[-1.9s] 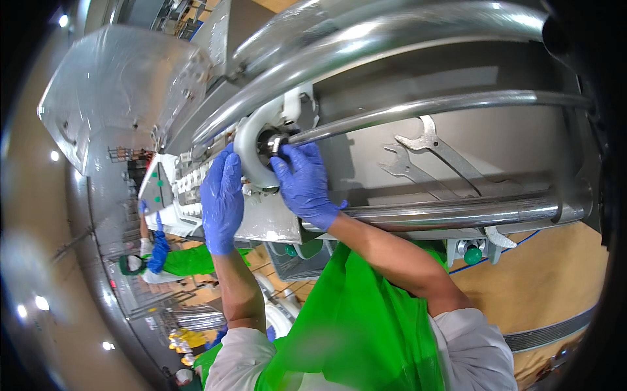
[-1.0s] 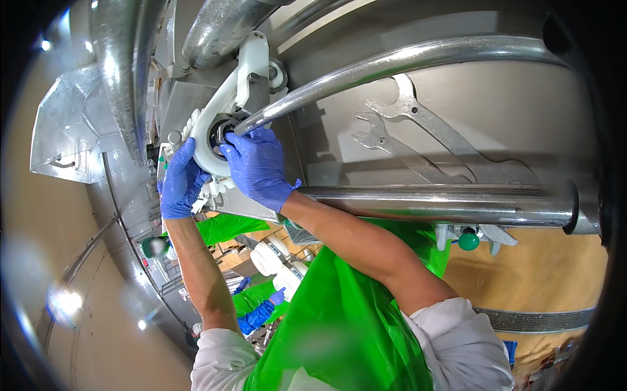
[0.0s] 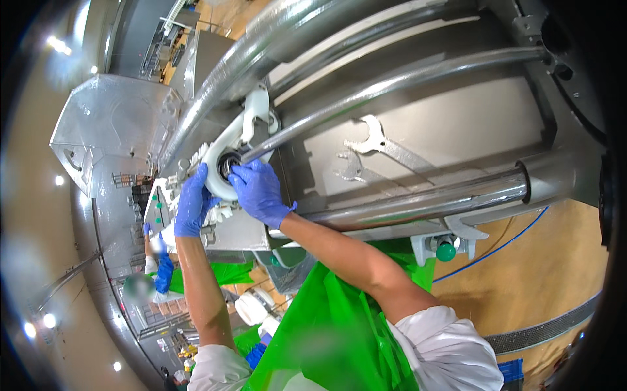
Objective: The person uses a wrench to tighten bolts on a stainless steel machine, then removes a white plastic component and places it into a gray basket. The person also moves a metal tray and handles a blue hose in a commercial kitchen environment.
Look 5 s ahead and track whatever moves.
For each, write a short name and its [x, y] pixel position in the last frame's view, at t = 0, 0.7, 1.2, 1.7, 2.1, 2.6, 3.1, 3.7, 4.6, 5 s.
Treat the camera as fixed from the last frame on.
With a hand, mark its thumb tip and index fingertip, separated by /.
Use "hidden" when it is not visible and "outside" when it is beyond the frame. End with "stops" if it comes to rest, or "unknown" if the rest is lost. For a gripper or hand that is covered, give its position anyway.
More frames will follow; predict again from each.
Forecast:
right hand: [233, 178]/[234, 174] [235, 180]/[232, 170] [228, 190]/[230, 170] [223, 200]/[230, 166] [222, 202]/[232, 168] [218, 209]/[228, 170] [219, 207]/[229, 170] [223, 211]/[230, 169] stops

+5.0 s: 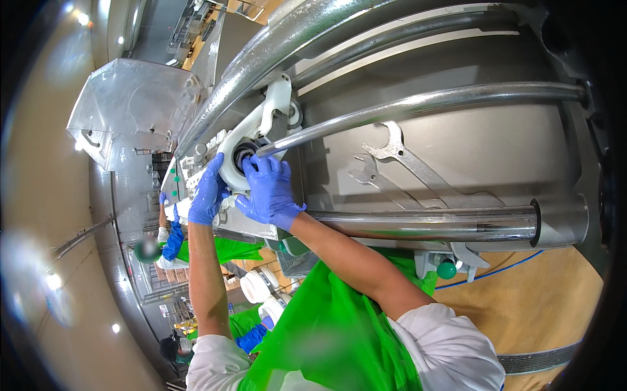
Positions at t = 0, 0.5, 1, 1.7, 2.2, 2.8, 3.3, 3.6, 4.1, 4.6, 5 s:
left hand: [221, 155]/[233, 158] [220, 155]/[234, 155] [221, 154]/[236, 159] [236, 157]/[237, 158] [247, 154]/[234, 149] [250, 151]/[237, 150] [252, 157]/[237, 154] [251, 155]/[235, 154] [259, 164]/[228, 166] [259, 162]/[236, 167] [262, 160]/[254, 174]
right hand: [239, 197]/[249, 161] [240, 197]/[249, 159] [240, 197]/[249, 157] [245, 199]/[244, 161] [273, 198]/[261, 165] [267, 142]/[233, 130] [272, 143]/[246, 131] [270, 142]/[249, 130] [259, 145]/[241, 134] [264, 144]/[252, 135] [258, 146]/[242, 132]

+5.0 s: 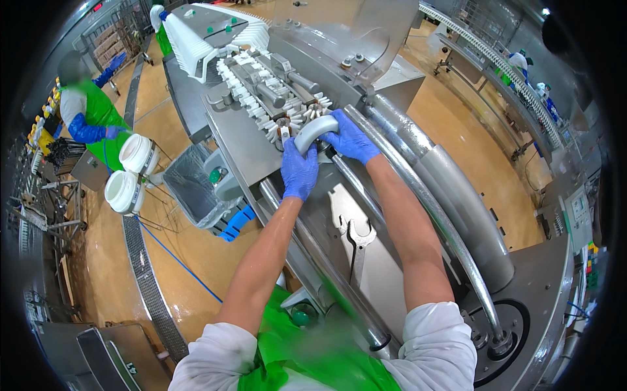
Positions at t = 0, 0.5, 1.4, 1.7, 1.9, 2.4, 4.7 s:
large steel wrench: [359, 264] [359, 264] [359, 264] [359, 264] [359, 264] [359, 264] [346, 276]
small steel wrench: [344, 239] [344, 239] [344, 239] [344, 239] [344, 239] [344, 239] [334, 253]
white plastic bearing housing: [316, 129] [317, 129] [318, 131] [322, 131] [320, 131] [319, 132] [329, 143]
left hand: [314, 146]/[295, 138] [315, 146]/[299, 140] [319, 142]/[303, 136] [319, 143]/[306, 138] [319, 144]/[304, 137] [316, 157]/[304, 144] outside
right hand: [322, 136]/[329, 116] [322, 139]/[328, 115] [324, 136]/[332, 114] [332, 137]/[337, 119] [329, 135]/[335, 116] [333, 137]/[340, 119] [343, 254]/[343, 260]

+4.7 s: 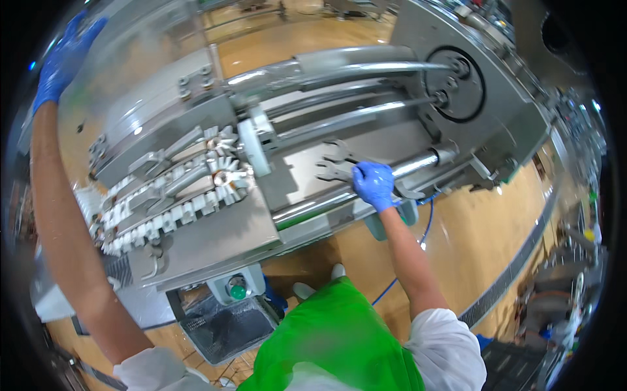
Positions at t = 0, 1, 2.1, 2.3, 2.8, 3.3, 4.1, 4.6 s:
large steel wrench: [372, 171] [369, 165] [365, 203] [363, 210] [395, 267] [409, 343] [451, 305] [502, 242]
small steel wrench: [351, 176] [348, 175] [361, 206] [358, 213] [393, 265] [408, 344] [451, 305] [502, 243]
clear plastic hinged guard: [137, 73] [165, 204] [315, 157] stops
left hand: [83, 42]/[79, 22] [198, 271]/[196, 277] [363, 283]/[360, 280] [360, 283]/[358, 280] [347, 273]/[351, 276] [409, 253]/[409, 258] [413, 226]/[406, 228] [498, 208]/[493, 212]
right hand: [354, 167]/[358, 171] [359, 189]/[364, 175] [365, 212]/[347, 198] [369, 213]/[346, 200] [396, 283]/[395, 270] [396, 350]/[395, 350] [444, 319]/[442, 322] [499, 249]/[496, 254]

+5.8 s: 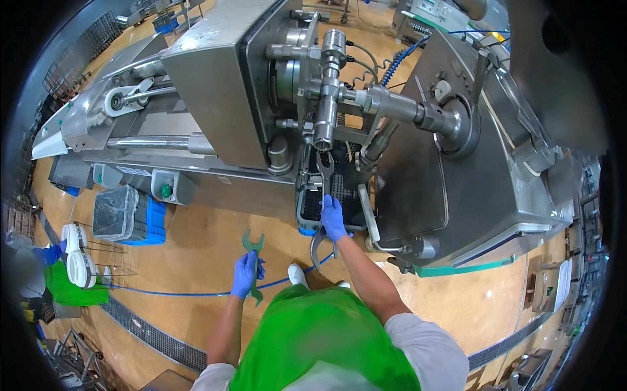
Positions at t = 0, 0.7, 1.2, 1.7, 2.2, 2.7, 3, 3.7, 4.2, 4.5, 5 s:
large steel wrench: [325, 201] [320, 201] [325, 215] [329, 229] [319, 201] [324, 197] [331, 190] [324, 196] [317, 207] [326, 207] [331, 190]
small steel wrench: [253, 269] [273, 227] [244, 223] [220, 219] [235, 241] [267, 261] [275, 250] [265, 246] [318, 212] [326, 210] [333, 194]
left hand: [253, 251]/[261, 261] [274, 221]/[278, 234] [245, 221]/[249, 230] [223, 214]/[222, 224] [242, 234]/[241, 245] [267, 260]/[266, 260] [278, 248]/[275, 255] [271, 239]/[274, 245] [278, 225]/[275, 226] [228, 295]/[225, 296] [265, 322]/[270, 324]
right hand: [326, 195]/[321, 202] [316, 195]/[314, 200] [335, 191]/[330, 200] [327, 203]/[332, 195] [324, 186]/[319, 201] [319, 192]/[320, 191] [330, 175]/[329, 187] [309, 194]/[307, 193] [321, 203]/[314, 211] [332, 207]/[328, 216] [329, 184]/[325, 190]

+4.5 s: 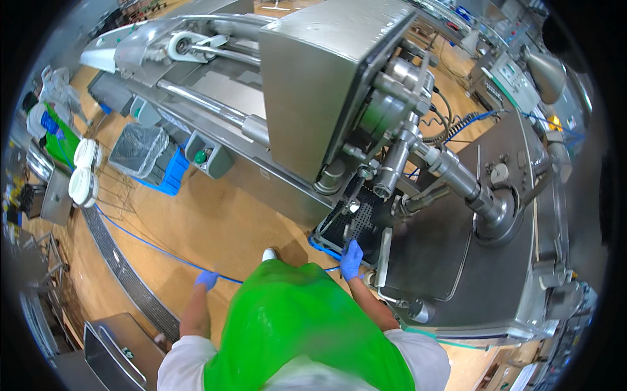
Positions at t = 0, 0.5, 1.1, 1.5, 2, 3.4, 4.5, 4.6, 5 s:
large steel wrench: [349, 236] [359, 220] [363, 202] [370, 194] [358, 210] hidden hidden hidden hidden
small steel wrench: [348, 239] [359, 224] [363, 206] [372, 196] [358, 214] hidden hidden hidden hidden
left hand: [218, 274]/[215, 274] [243, 314]/[247, 317] [277, 357]/[281, 361] [252, 364]/[256, 365] [229, 353]/[234, 355] [270, 368]/[273, 367] outside outside outside
right hand: [354, 239]/[347, 245] [359, 214]/[353, 218] [362, 192]/[359, 193] [361, 189]/[359, 191] [364, 204]/[350, 217] [232, 254]/[232, 248] outside outside outside

